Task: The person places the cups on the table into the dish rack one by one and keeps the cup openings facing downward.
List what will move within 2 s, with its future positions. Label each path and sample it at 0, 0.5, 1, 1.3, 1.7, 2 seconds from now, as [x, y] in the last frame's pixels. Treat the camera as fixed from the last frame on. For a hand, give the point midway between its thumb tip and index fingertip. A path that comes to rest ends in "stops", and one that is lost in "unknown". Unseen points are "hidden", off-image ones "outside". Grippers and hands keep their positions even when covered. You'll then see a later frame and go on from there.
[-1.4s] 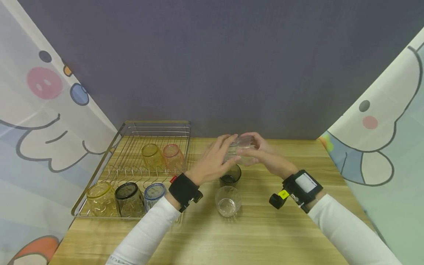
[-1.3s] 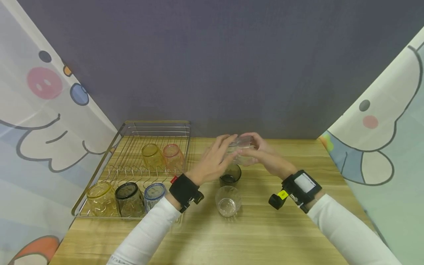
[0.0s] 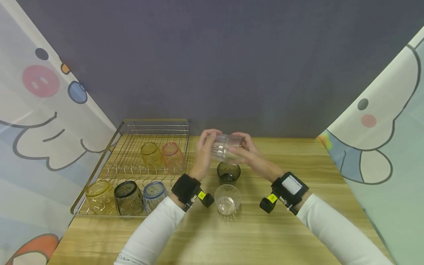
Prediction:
clear faceted glass: [227, 147] [211, 143] [206, 142] [199, 135] [195, 131] [197, 131]
left hand: [217, 133] [200, 128] [195, 127] [188, 119] [183, 114] [186, 113]
right hand: [232, 143] [252, 135] [262, 128] [264, 120] [253, 110] [239, 109]

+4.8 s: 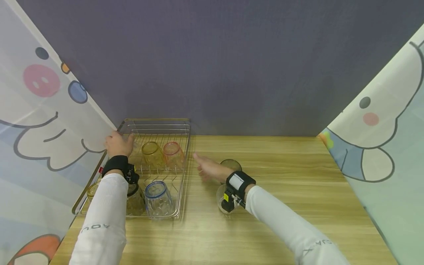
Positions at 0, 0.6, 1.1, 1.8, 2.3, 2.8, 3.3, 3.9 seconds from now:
clear faceted glass: [130, 145] [132, 150] [134, 153] stops
left hand: [119, 135] [125, 143] [128, 142] [131, 143] [131, 142] [115, 130] [114, 121] unknown
right hand: [193, 158] [190, 159] [186, 161] [190, 156] [206, 143] [232, 126] [263, 114] unknown

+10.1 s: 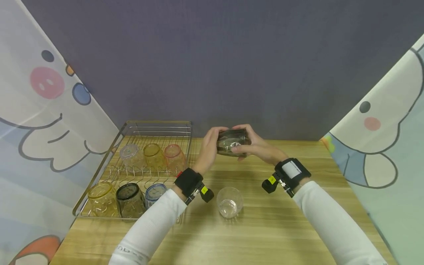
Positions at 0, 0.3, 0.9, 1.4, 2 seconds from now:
dark smoky glass: [233, 143] [231, 143] [225, 140] [209, 134] hidden
left hand: [223, 129] [221, 130] [215, 126] [196, 121] unknown
right hand: [233, 139] [231, 140] [237, 133] [258, 124] unknown

